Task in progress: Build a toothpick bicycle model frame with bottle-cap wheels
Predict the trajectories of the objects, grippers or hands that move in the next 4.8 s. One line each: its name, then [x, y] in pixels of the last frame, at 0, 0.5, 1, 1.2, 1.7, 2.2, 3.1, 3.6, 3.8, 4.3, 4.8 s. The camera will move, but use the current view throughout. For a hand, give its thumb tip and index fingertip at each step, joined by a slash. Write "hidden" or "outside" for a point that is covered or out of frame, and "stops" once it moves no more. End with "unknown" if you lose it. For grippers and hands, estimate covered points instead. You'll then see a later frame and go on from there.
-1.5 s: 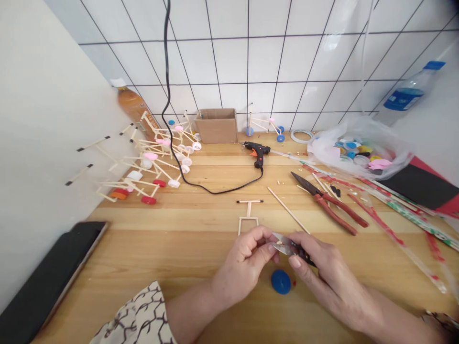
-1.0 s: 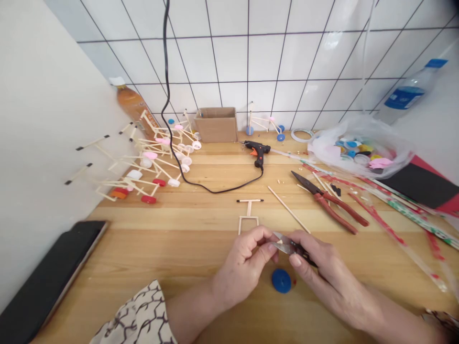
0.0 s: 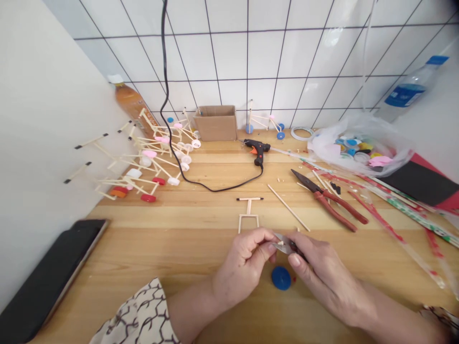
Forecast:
small metal thread snips: [291, 246] [290, 251] [291, 246] [292, 245] [291, 244] [291, 245] [291, 246] [291, 245] [291, 246] [290, 246] [289, 256]
short wooden stick piece: [279, 244] [279, 249] [280, 243] [279, 242] [279, 241] [279, 241] [280, 242] [279, 241] [280, 242] [278, 243] [280, 254]
left hand: [276, 243]/[282, 256] [285, 250]/[279, 262] [279, 245]/[284, 251] [277, 244]/[282, 249] [277, 243]/[284, 248] [275, 243]/[282, 249] [276, 243]/[283, 250] [276, 243]/[284, 248] [274, 242]/[282, 249] [275, 244]/[281, 256] [285, 253]/[280, 265]
right hand: [289, 255]/[288, 261] [292, 262]/[286, 271] [290, 254]/[287, 260] [290, 253]/[285, 257] [287, 252]/[283, 253] [286, 253]/[285, 257] [287, 254]/[287, 261] [286, 251]/[285, 257] [287, 253]/[288, 260] [287, 255]/[287, 265] [290, 265]/[284, 274]

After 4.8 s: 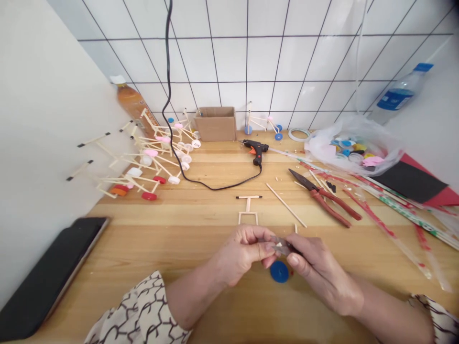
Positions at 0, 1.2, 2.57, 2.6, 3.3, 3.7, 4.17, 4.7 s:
small metal thread snips: [287, 248] [290, 242] [289, 248] [289, 249] [288, 241] [289, 258] [288, 240] [287, 257]
short wooden stick piece: [278, 246] [279, 239] [278, 244] [278, 246] [276, 237] [277, 259] [275, 236] [275, 257]
left hand: [283, 245]/[278, 257] [281, 242]/[280, 247] [277, 249]/[274, 265] [279, 251]/[274, 267] [274, 241]/[278, 247] [282, 263]/[274, 273] [275, 241]/[274, 248] [278, 261]/[271, 262]
right hand: [288, 256]/[282, 266] [288, 251]/[281, 257] [288, 256]/[286, 266] [289, 258]/[286, 268] [287, 247]/[287, 257] [294, 269]/[287, 277] [288, 249]/[291, 261] [290, 266]/[288, 277]

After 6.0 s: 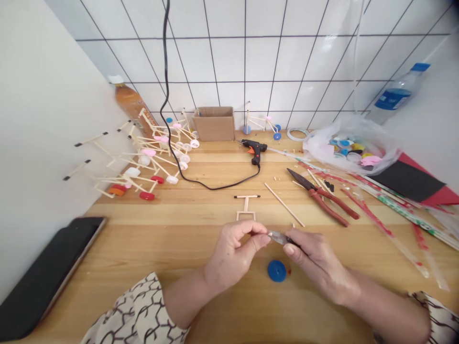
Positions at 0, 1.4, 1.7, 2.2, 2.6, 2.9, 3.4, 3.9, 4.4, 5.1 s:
small metal thread snips: [285, 240] [285, 247] [285, 241] [285, 239] [285, 240] [285, 241] [284, 240] [283, 251] [285, 243] [286, 268]
short wooden stick piece: [270, 234] [269, 246] [270, 236] [273, 236] [274, 237] [275, 238] [275, 237] [274, 249] [276, 241] [277, 272]
left hand: [269, 237]/[270, 243] [272, 251]/[266, 251] [275, 237]/[271, 243] [279, 239]/[275, 244] [276, 241]/[276, 248] [275, 241]/[277, 249] [275, 242]/[278, 248] [281, 254]/[276, 262] [279, 244]/[277, 247] [280, 275]/[276, 278]
right hand: [284, 246]/[291, 260] [286, 255]/[293, 270] [283, 249]/[286, 258] [282, 246]/[280, 256] [281, 246]/[279, 255] [282, 247]/[279, 256] [281, 247]/[280, 257] [284, 261]/[279, 269] [284, 253]/[282, 259] [292, 283]/[291, 285]

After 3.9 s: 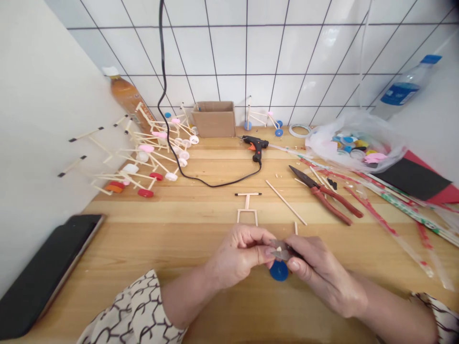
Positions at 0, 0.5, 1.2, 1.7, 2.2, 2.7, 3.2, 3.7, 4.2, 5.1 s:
small metal thread snips: [287, 251] [287, 249] [288, 277] [289, 255] [286, 247] [289, 270] [294, 241] [312, 213] [303, 218] [303, 218]
red-handled needle-nose pliers: [319, 191] [319, 191] [319, 191] [319, 191] [319, 191] [319, 191] [319, 191] [319, 191] [321, 192] [333, 192]
short wooden stick piece: [278, 249] [279, 241] [281, 273] [277, 246] [275, 242] [280, 266] [271, 235] [271, 230] [272, 230] [268, 224]
left hand: [285, 254]/[279, 263] [282, 244]/[280, 246] [285, 278]/[279, 279] [285, 254]/[275, 252] [276, 247]/[271, 248] [285, 272]/[277, 271] [277, 241]/[270, 243] [277, 234]/[270, 239] [279, 234]/[271, 239] [274, 229]/[269, 233]
right hand: [288, 262]/[281, 269] [288, 253]/[285, 259] [297, 285]/[295, 285] [288, 255]/[295, 264] [283, 253]/[290, 262] [296, 281]/[293, 282] [294, 238]/[291, 245] [307, 210]/[312, 212] [324, 199]/[329, 191] [325, 198]/[320, 198]

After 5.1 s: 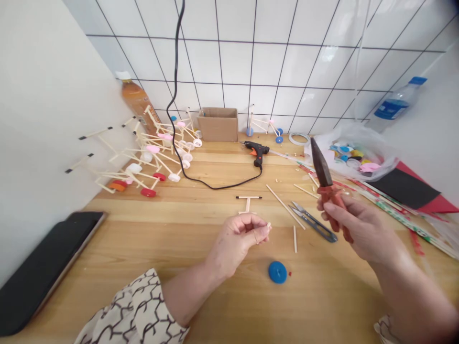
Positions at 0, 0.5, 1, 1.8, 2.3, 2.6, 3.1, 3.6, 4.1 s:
red-handled needle-nose pliers: [330, 196] [296, 216] [280, 223] [268, 234] [274, 238] [278, 239] [275, 240] [277, 239] [272, 238]
short wooden stick piece: [268, 226] [262, 217] [259, 213] [261, 215] [260, 218] [260, 221] [261, 222] [260, 221] [259, 218]
left hand: [274, 230]/[269, 234] [266, 221]/[263, 223] [262, 217]/[260, 220] [264, 218]/[261, 225] [261, 220]/[256, 230] [262, 222]/[256, 232] [262, 222]/[256, 230] stops
right hand: [323, 202]/[318, 203] [305, 244]/[286, 230] [307, 247]/[287, 241] [300, 257]/[295, 265] [298, 267]/[281, 242] [302, 275]/[287, 240] [298, 275]/[281, 240] [301, 278]/[286, 240] [291, 266]/[276, 242]

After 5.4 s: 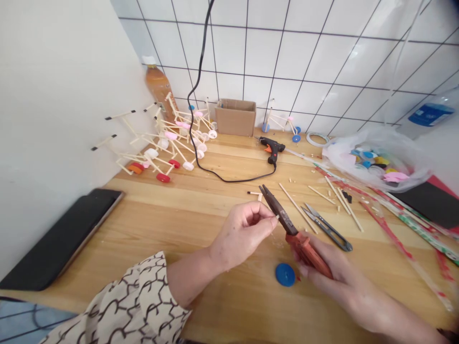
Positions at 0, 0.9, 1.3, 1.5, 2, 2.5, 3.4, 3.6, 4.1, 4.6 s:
small metal thread snips: [326, 227] [326, 227] [326, 227] [326, 227] [326, 227] [326, 227] [321, 222] [320, 226] [302, 238] [302, 241]
red-handled needle-nose pliers: [298, 240] [311, 223] [307, 233] [305, 235] [334, 204] [334, 205] [339, 205] stops
short wooden stick piece: [277, 218] [278, 212] [278, 214] [277, 213] [278, 213] [275, 212] [278, 215] [281, 220] [287, 230] [290, 237]
left hand: [279, 219]/[273, 228] [280, 215]/[278, 219] [279, 214]/[279, 222] [279, 214]/[278, 222] [280, 215]/[280, 221] [279, 215]/[277, 220] [282, 218]/[278, 221] [286, 223]/[282, 226] [293, 233]/[290, 238] [294, 241]/[293, 245]
right hand: [301, 264]/[287, 246] [305, 249]/[297, 242] [307, 262]/[293, 235] [307, 265]/[291, 232] [327, 217]/[329, 208] [331, 216]/[334, 210] [330, 226]/[333, 231] [321, 229]/[321, 237] [305, 245]/[295, 246] [301, 249]/[291, 246]

